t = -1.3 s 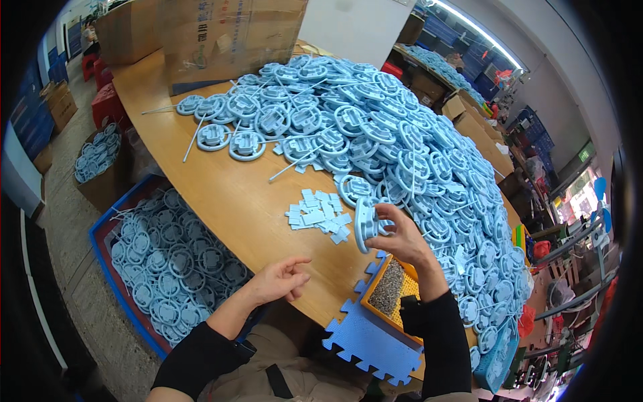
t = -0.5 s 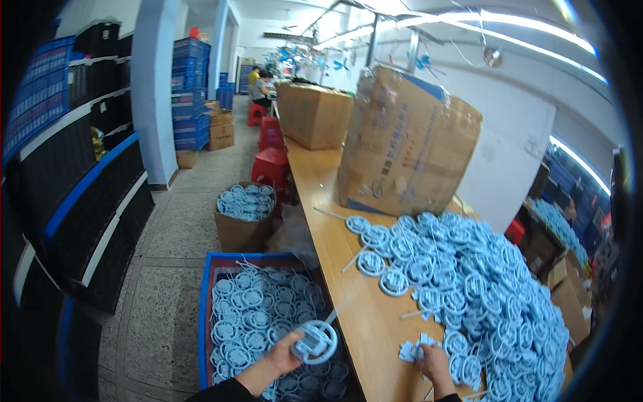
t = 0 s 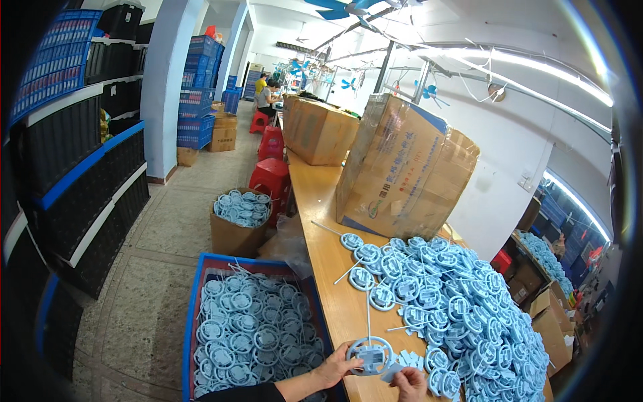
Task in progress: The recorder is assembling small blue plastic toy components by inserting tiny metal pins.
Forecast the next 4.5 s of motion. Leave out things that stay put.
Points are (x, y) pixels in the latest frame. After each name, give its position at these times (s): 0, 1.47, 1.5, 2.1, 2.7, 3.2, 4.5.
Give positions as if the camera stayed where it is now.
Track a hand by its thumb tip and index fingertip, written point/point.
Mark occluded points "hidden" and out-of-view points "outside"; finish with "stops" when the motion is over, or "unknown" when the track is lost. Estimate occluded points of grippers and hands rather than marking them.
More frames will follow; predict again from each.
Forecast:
blue toy steering wheel with rod: (370, 357) outside outside hidden hidden hidden hidden
small blue plastic cover: (391, 374) outside outside hidden hidden hidden hidden
blue toy steering wheel with rod: hidden hidden hidden hidden outside (456, 388) outside
left hand: (362, 359)/(361, 348) outside/(387, 399) outside/(382, 396) outside outside outside outside
right hand: (397, 375)/(396, 374) outside outside unknown

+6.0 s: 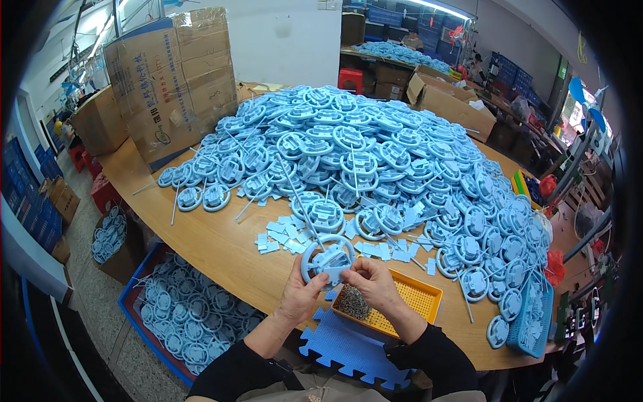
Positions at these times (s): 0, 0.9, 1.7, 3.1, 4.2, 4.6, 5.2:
blue toy steering wheel with rod: (329, 261) (368, 260) hidden hidden hidden hidden hidden
small blue plastic cover: (336, 273) (368, 266) hidden hidden hidden hidden hidden
blue toy steering wheel with rod: (325, 214) (325, 214) (318, 233) (376, 245) hidden hidden hidden
blue toy steering wheel with rod: hidden hidden (329, 223) (329, 223) (263, 241) (280, 334) (225, 328)
small blue plastic cover: hidden hidden hidden hidden (318, 245) (290, 324) (244, 320)
left hand: (327, 276)/(318, 251) (354, 278)/(344, 256) (314, 226)/(310, 226) (346, 265)/(340, 250) (273, 263)/(270, 242) (275, 326)/(280, 304) (242, 340)/(224, 322)
right hand: (343, 274)/(349, 275) (380, 266)/(384, 261) (377, 257)/(378, 247) (390, 252)/(394, 248) (323, 244)/(323, 248) (293, 321)/(296, 318) (254, 323)/(258, 325)

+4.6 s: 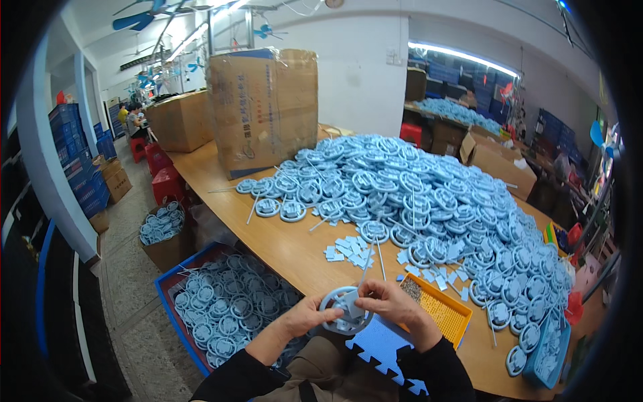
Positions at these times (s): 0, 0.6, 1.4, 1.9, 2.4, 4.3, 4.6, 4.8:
blue toy steering wheel with rod: (346, 310) (299, 298) (331, 310) (532, 271) hidden hidden hidden hidden
small blue plastic cover: (354, 305) (312, 300) (331, 315) hidden hidden hidden hidden hidden
left hand: (338, 308)/(345, 293) (308, 314)/(296, 296) (325, 324)/(323, 302) (285, 373)/(294, 354) (293, 380)/(294, 377) (315, 344)/(317, 341) (307, 335)/(309, 331) (312, 341)/(313, 339)
right hand: (358, 302)/(359, 301) (321, 303)/(323, 306) (342, 316)/(345, 307) (536, 278)/(531, 282) (489, 279)/(499, 269) unknown

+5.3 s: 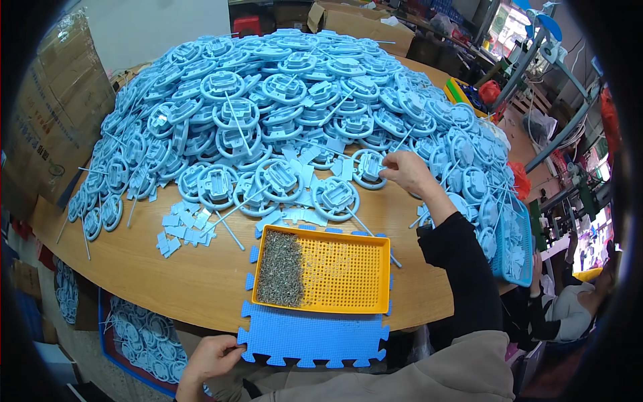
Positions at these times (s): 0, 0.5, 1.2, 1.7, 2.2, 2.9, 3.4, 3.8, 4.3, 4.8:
blue toy steering wheel with rod: (370, 168) (355, 169) (192, 283) (192, 258) (191, 293) (302, 283) hidden hidden hidden hidden
small blue plastic cover: hidden hidden hidden (226, 238) (201, 298) (303, 292) hidden hidden hidden hidden
blue toy steering wheel with rod: hidden hidden hidden hidden hidden (426, 207) (417, 182) (364, 163) (333, 171) (333, 171)
left hand: (243, 352)/(241, 349) (230, 338)/(231, 326) (188, 293)/(190, 272) (196, 274)/(188, 245) (198, 309)/(182, 276) (256, 335)/(246, 289) (238, 304)/(237, 281) (231, 294)/(230, 276) stops
right hand: (380, 173)/(384, 164) (355, 173)/(358, 157) (319, 185)/(311, 173) (239, 239)/(240, 227) (205, 285)/(207, 270) (331, 284)/(331, 266) (405, 175)/(417, 158) (359, 181)/(373, 164) (419, 197)/(419, 194) (409, 216)/(413, 215)

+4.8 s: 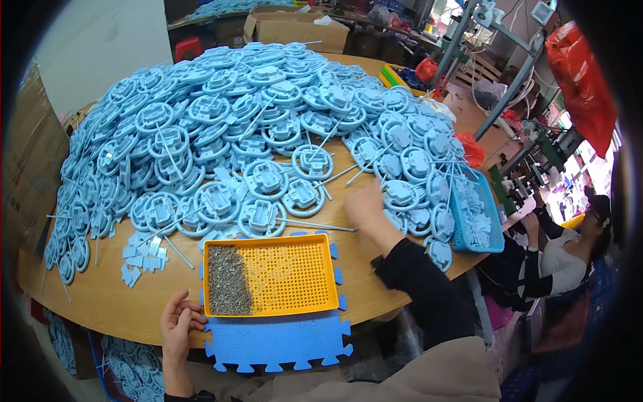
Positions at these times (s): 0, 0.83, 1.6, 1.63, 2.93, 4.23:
blue toy steering wheel with rod: (262, 217) (262, 217) (227, 306) (233, 309) (238, 254) hidden
left hand: (188, 307)/(187, 292) (210, 297)/(210, 281) (182, 280)/(248, 261) (186, 298)/(248, 277) (231, 269)/(218, 243) (213, 215)/(203, 222)
right hand: (354, 205)/(357, 203) (331, 224)/(331, 218) (270, 197)/(269, 189) (271, 199)/(270, 192) (258, 261)/(251, 233) (223, 224)/(216, 211)

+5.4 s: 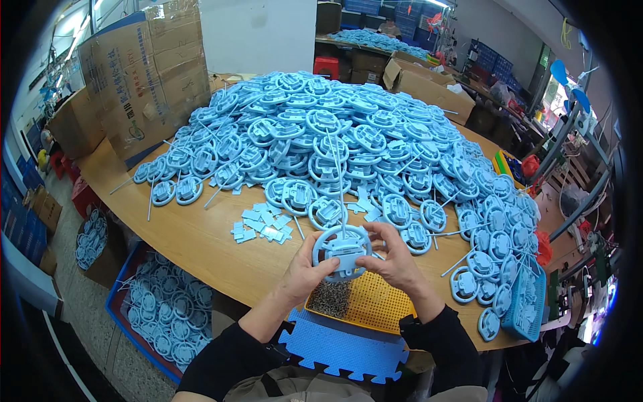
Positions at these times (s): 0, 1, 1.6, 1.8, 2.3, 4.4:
blue toy steering wheel with rod: (342, 252) (426, 263) hidden hidden hidden hidden
small blue plastic cover: (348, 261) (420, 272) hidden hidden hidden hidden
blue toy steering wheel with rod: (278, 191) (278, 191) (278, 191) (284, 191) (255, 190) hidden
left hand: (338, 258)/(335, 235) (422, 280)/(414, 256) (327, 223)/(316, 198) (298, 206)/(297, 179) (261, 203)/(255, 175) (290, 273)/(289, 239)
right hand: (360, 254)/(366, 229) (432, 277)/(433, 264) (488, 230)/(481, 227) (388, 250)/(387, 235) (338, 239)/(337, 232) (318, 254)/(310, 231)

